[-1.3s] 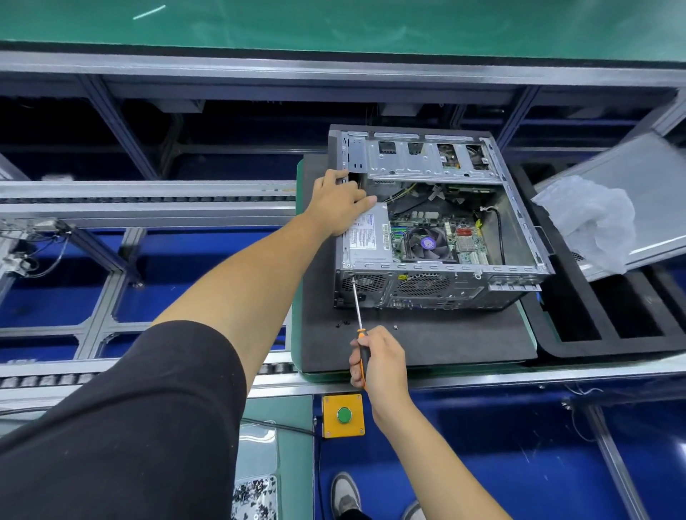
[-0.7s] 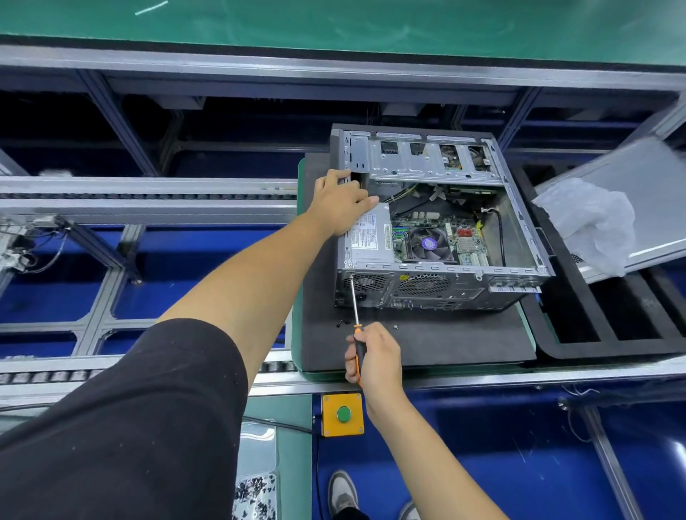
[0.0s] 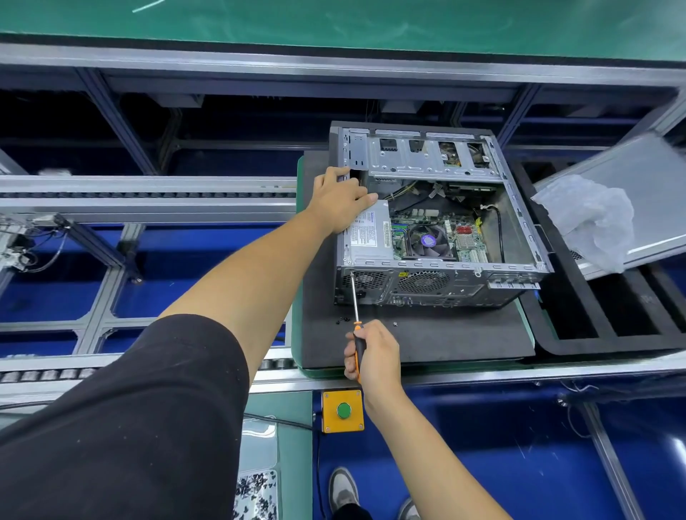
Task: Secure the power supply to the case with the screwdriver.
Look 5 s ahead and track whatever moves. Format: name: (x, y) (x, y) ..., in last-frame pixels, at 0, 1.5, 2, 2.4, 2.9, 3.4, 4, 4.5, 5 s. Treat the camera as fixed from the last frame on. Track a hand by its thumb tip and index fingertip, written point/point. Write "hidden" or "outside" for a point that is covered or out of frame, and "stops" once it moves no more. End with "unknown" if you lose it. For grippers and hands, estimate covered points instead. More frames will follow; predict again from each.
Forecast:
right hand: (358, 339)/(349, 339) (345, 331)/(357, 330) (348, 340)/(360, 335) (351, 340)/(358, 337) (355, 336)/(344, 335) (354, 334)/(344, 336) (346, 331)/(331, 333) (347, 333)/(343, 337) (348, 329)/(344, 334)

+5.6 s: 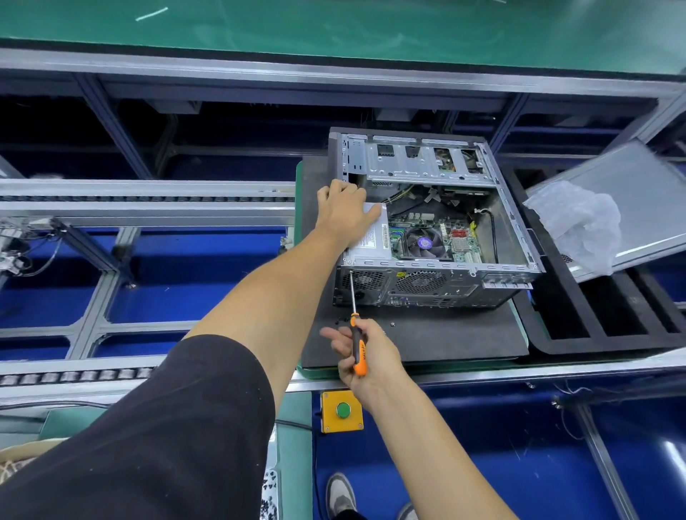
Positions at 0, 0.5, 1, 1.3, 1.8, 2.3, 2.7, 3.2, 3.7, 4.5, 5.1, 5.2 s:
left hand: (375, 202)/(358, 212) (376, 202)/(358, 212) (376, 201)/(359, 213) (376, 202)/(359, 212) (376, 202)/(358, 213) (376, 202)/(359, 213) (376, 202)/(358, 213) (376, 202)/(358, 213) (373, 201)/(357, 215) (387, 208)/(369, 207) (394, 212)/(365, 209) (392, 211)/(365, 207)
right hand: (352, 323)/(338, 333) (354, 332)/(347, 335) (348, 332)/(343, 335) (334, 332)/(333, 336) (348, 330)/(352, 334) (345, 329)/(347, 335) (358, 329)/(357, 333) (336, 336)/(343, 332) (345, 319)/(343, 330) (343, 335)/(354, 334) stops

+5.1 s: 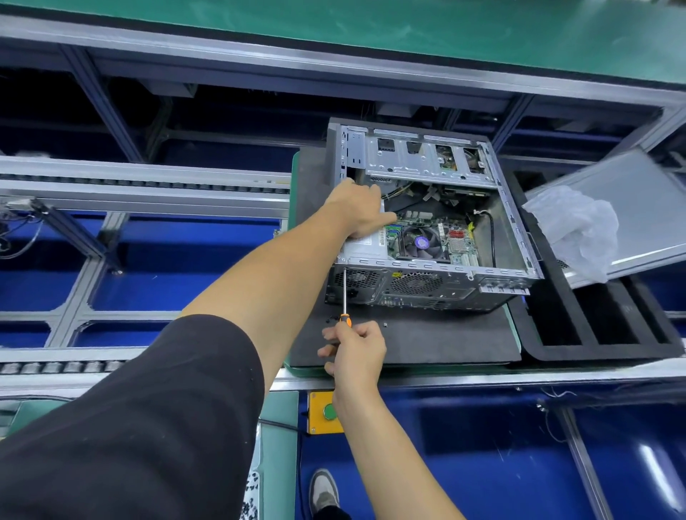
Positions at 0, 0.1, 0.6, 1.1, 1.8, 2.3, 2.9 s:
left hand: (392, 210)/(362, 205) (390, 208)/(362, 203) (392, 205)/(367, 205) (389, 194)/(367, 206) stops
right hand: (337, 335)/(345, 331) (337, 334)/(345, 332) (343, 330)/(346, 341) (339, 334)/(345, 340) (336, 332)/(333, 335) (334, 336)/(344, 337) (344, 334)/(354, 342)

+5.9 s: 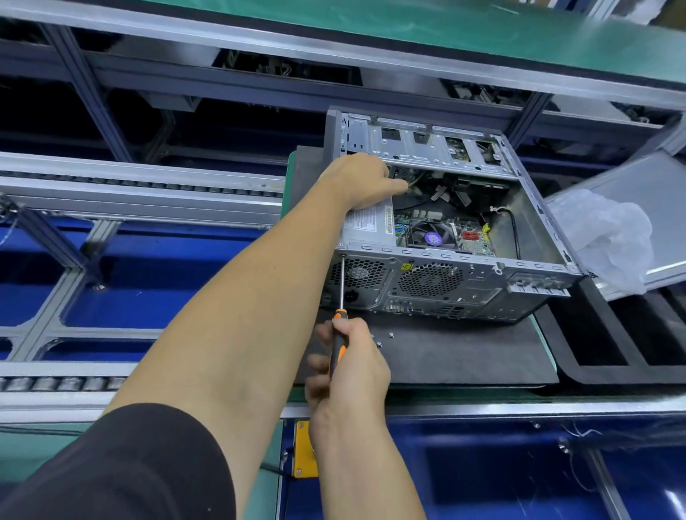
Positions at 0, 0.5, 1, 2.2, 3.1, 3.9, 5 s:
orange and black screwdriver: hidden hidden (334, 312) (343, 314) (337, 298) (333, 319) (341, 293)
left hand: (398, 181)/(366, 187) (398, 183)/(366, 191) (354, 177)/(347, 178) (334, 308)/(354, 341) (333, 314)/(325, 324) (334, 305)/(327, 319) (344, 298)/(342, 303)

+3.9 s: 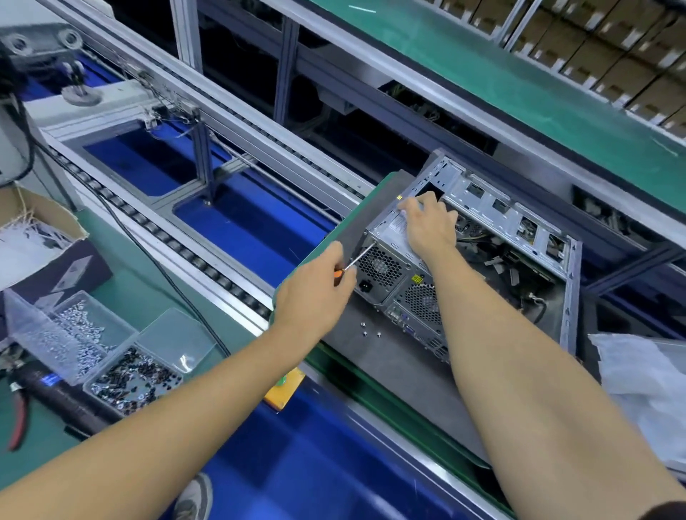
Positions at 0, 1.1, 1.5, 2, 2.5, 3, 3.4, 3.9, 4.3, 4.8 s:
orange and black screwdriver: (340, 273) (356, 262) (354, 257) (345, 269) (361, 255) (356, 263) (343, 271) (342, 254) stops
left hand: (347, 265)/(336, 270) (356, 267)/(353, 269) (350, 267)/(357, 265) (353, 268)/(354, 259) (340, 273)/(342, 267) (359, 267)/(356, 270) (351, 269)/(344, 265) (351, 289)/(333, 266) (339, 280)/(335, 266) (337, 281)/(337, 267)

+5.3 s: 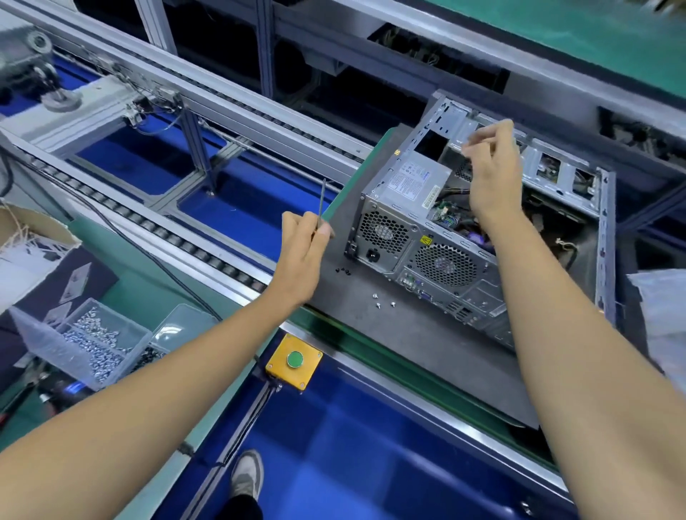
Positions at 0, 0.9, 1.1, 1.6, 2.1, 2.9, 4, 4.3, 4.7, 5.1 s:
orange and black screwdriver: (319, 214) (420, 240) (421, 244) (424, 280) (427, 292) (414, 292) (394, 283) (392, 284) (390, 280) (390, 279)
left hand: (324, 229)/(331, 245) (374, 290)/(378, 282) (377, 293)/(376, 290) (378, 251)/(376, 250) (403, 231)/(409, 236) (415, 233)/(418, 241) (415, 230)/(416, 244) (416, 231)/(415, 245) (416, 233)/(413, 246) (393, 201)/(383, 223)
right hand: (468, 149)/(469, 144) (437, 250)/(433, 253) (439, 253)/(436, 255) (436, 284)/(435, 296) (438, 302)/(435, 312) (427, 310)/(414, 316) (389, 290)/(383, 298) (387, 290)/(382, 298) (375, 294)/(375, 295) (369, 289)/(370, 294)

